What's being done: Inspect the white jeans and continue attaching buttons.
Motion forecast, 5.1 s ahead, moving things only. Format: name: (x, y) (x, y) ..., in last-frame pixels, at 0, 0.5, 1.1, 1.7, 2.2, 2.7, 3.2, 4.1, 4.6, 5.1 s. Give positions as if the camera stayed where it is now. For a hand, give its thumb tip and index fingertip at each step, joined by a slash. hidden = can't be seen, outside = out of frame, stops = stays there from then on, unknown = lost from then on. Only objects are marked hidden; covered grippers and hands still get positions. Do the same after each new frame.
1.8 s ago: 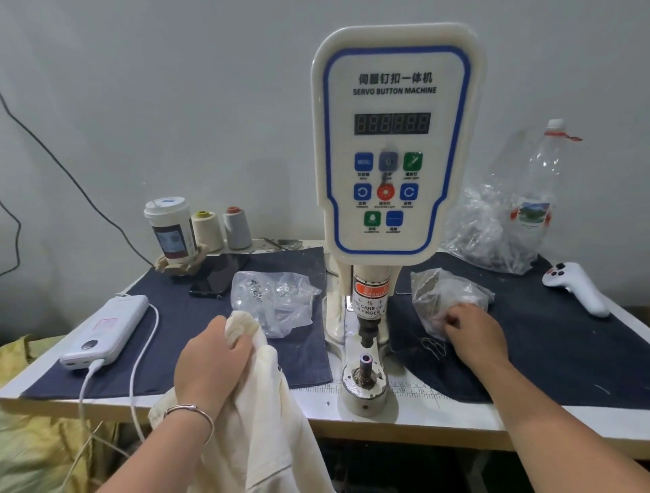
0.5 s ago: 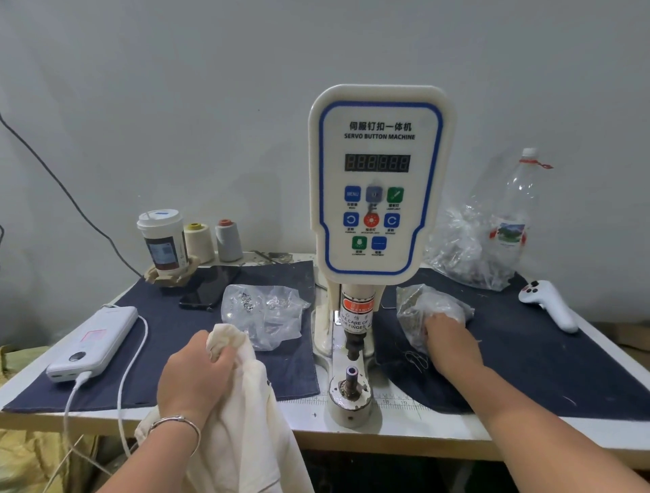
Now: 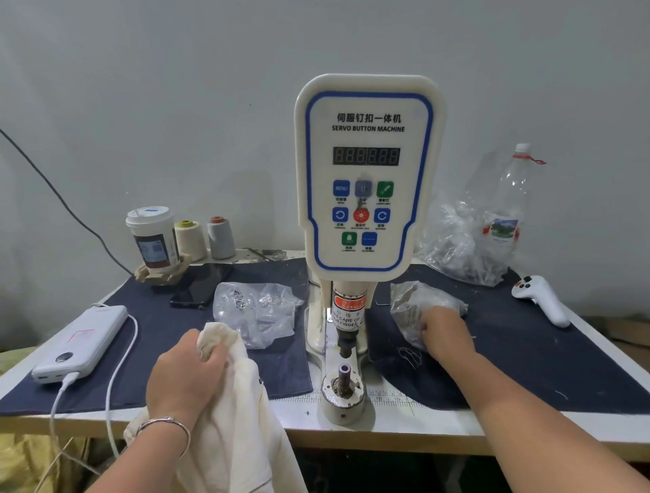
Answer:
white jeans: (237, 422) (235, 420) (236, 419) (238, 431) (240, 434) (240, 435) (239, 432) (238, 430) (238, 429) (230, 428)
small metal button cap: hidden hidden hidden (410, 333) (356, 341) (354, 351) (351, 352) (347, 358) (346, 357) hidden

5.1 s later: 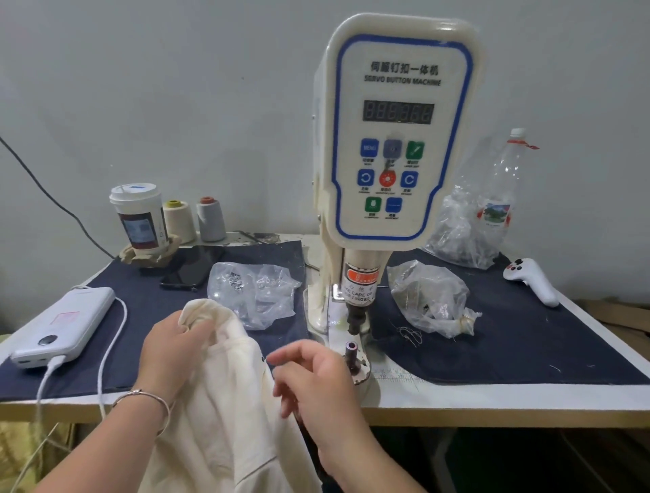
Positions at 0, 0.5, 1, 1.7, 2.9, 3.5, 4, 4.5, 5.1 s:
white jeans: (232, 409) (225, 409) (227, 406) (226, 402) (231, 397) (229, 402) (230, 422) (227, 419) (225, 412)
right hand: (283, 371)/(269, 365) (268, 296)/(261, 283) (245, 279)/(236, 279) (254, 298)/(254, 278) (249, 283)/(248, 277) (247, 274)/(241, 275) (241, 306)/(241, 314) (423, 330)/(424, 335) (417, 339)/(415, 347)

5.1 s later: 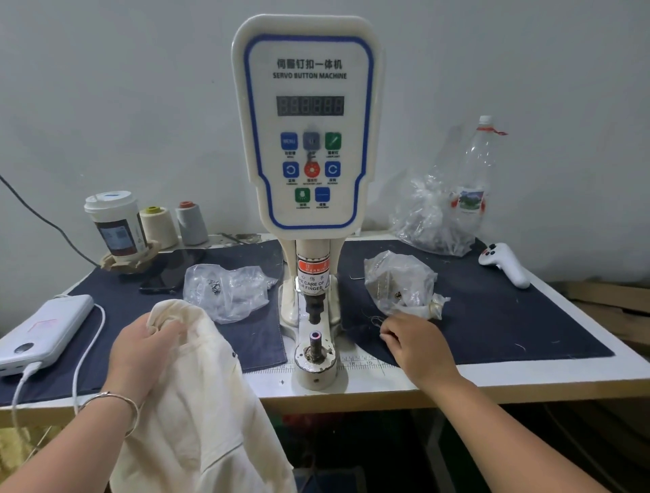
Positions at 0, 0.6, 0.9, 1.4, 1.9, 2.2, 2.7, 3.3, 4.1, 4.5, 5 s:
white jeans: (200, 407) (199, 404) (199, 404) (201, 409) (201, 397) (203, 400) (202, 405) (202, 407) (203, 411) (219, 464) (258, 480)
small metal button backing: hidden hidden hidden hidden hidden (371, 322) (332, 328) (312, 329) (315, 337) stops
left hand: (174, 325)/(175, 335) (171, 327)/(166, 340) (173, 325)/(172, 336) (172, 324)/(171, 336) (172, 325)/(168, 337) (174, 324)/(172, 335) (173, 325)/(170, 338) (172, 326)/(167, 339) (185, 322)/(177, 331) (222, 375)/(228, 373) (223, 397)/(217, 374)
right hand: (385, 326)/(385, 334) (390, 341)/(390, 346) (384, 330)/(384, 329) (391, 326)/(388, 330) (391, 323)/(388, 329) (372, 324)/(369, 329) (335, 327)/(333, 332) (310, 328)/(314, 329) (346, 344)/(339, 341) (276, 401)/(266, 400) (315, 488)/(324, 488)

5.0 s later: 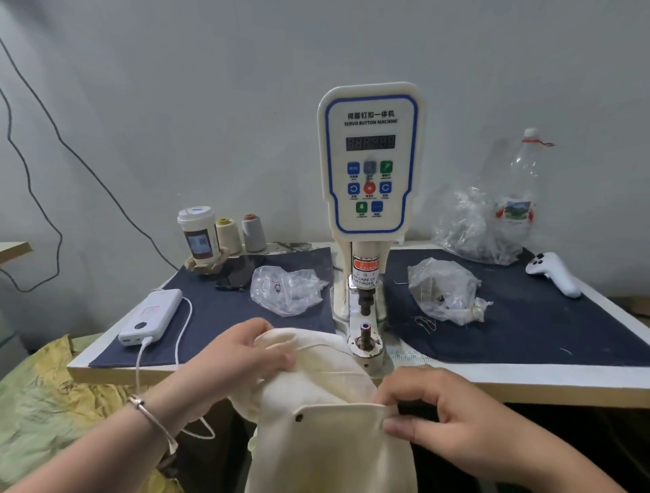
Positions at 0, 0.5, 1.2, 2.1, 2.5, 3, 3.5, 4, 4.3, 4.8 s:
white jeans: (327, 419) (364, 445) (369, 443) (364, 445) (356, 441) (356, 430) (360, 393) (361, 391) (359, 394) (359, 397)
left hand: (298, 361)/(291, 345) (357, 428)/(360, 409) (363, 402)/(356, 415) (357, 402)/(353, 416) (350, 389)/(351, 398) (335, 356)/(324, 380) (338, 322)/(334, 332) (338, 331)/(338, 346) (343, 317)/(339, 336) (337, 330)/(333, 344)
right hand: (372, 422)/(379, 423) (378, 390)/(383, 409) (414, 315)/(387, 316) (406, 286)/(378, 304) (376, 388)/(366, 380) (410, 396)/(414, 394) (384, 319)/(391, 328) (388, 326)/(391, 341) (388, 324)/(394, 336) (388, 330)/(394, 340)

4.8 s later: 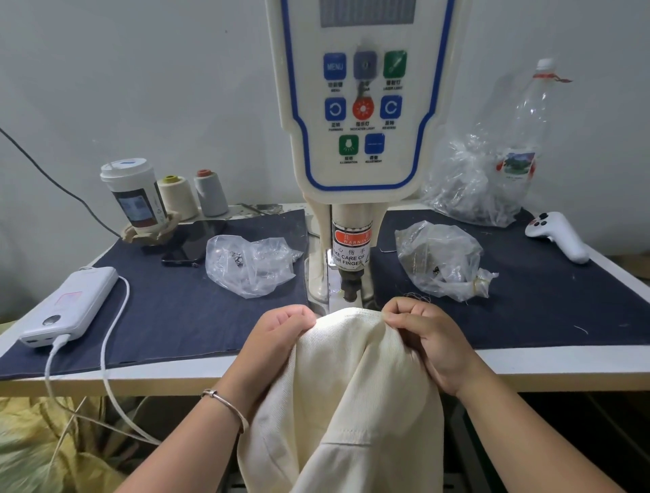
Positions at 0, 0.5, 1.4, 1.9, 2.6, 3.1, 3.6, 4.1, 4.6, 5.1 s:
white jeans: (343, 407) (342, 409) (340, 402) (340, 424) outside outside outside outside outside (268, 402)
small metal button cap: hidden hidden (350, 312) (348, 326) (320, 388) (148, 421) hidden hidden hidden hidden
left hand: (314, 321)/(309, 340) (315, 328)/(313, 338) (313, 325)/(313, 338) (303, 340)/(302, 346) (302, 451)/(300, 425) outside outside/(217, 423) (239, 468)/(250, 469) (198, 380)/(206, 384) (241, 275)/(238, 291)
right hand: (379, 317)/(387, 330) (381, 317)/(387, 328) (382, 319)/(388, 330) (394, 328)/(402, 337) (411, 349)/(377, 345) (378, 483)/(396, 466) (300, 485)/outside outside/(320, 475) (387, 351)/(390, 347) (454, 271)/(437, 267)

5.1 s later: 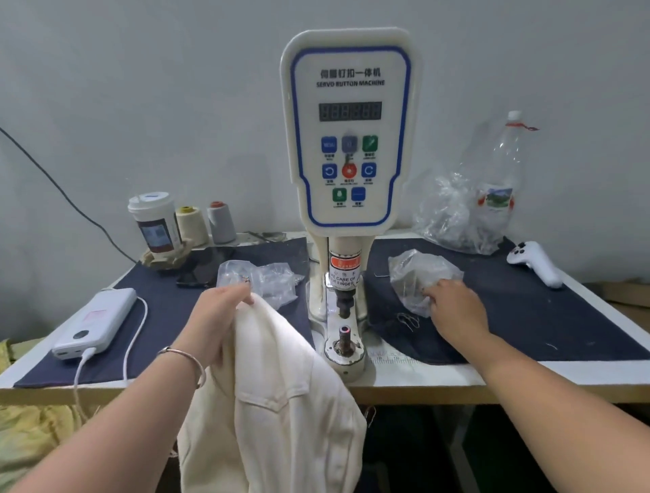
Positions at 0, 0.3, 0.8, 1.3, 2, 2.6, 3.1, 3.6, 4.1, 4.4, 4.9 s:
white jeans: (272, 407) (286, 402) (281, 395) (285, 406) (282, 396) (287, 402) (286, 404) (286, 405) (270, 404) (265, 401) (262, 402)
small metal button cap: hidden hidden hidden hidden (423, 289) (363, 317) (351, 312) (345, 316) hidden hidden hidden
left hand: (251, 294)/(248, 308) (258, 324)/(240, 332) (259, 327)/(251, 337) (262, 328)/(253, 339) (260, 328)/(254, 339) (259, 329)/(248, 337) (259, 327)/(248, 336) (260, 327)/(249, 335) (264, 325)/(248, 336) (260, 323)/(261, 335) (258, 325)/(254, 335)
right hand: (439, 294)/(424, 290) (422, 292)/(424, 296) (421, 290)/(426, 296) (424, 288)/(423, 295) (421, 286)/(422, 293) (357, 320)/(358, 326) (343, 318)/(343, 324) (357, 318)/(352, 316) (267, 312)/(257, 303) (253, 280)/(249, 274) (250, 281)/(249, 277)

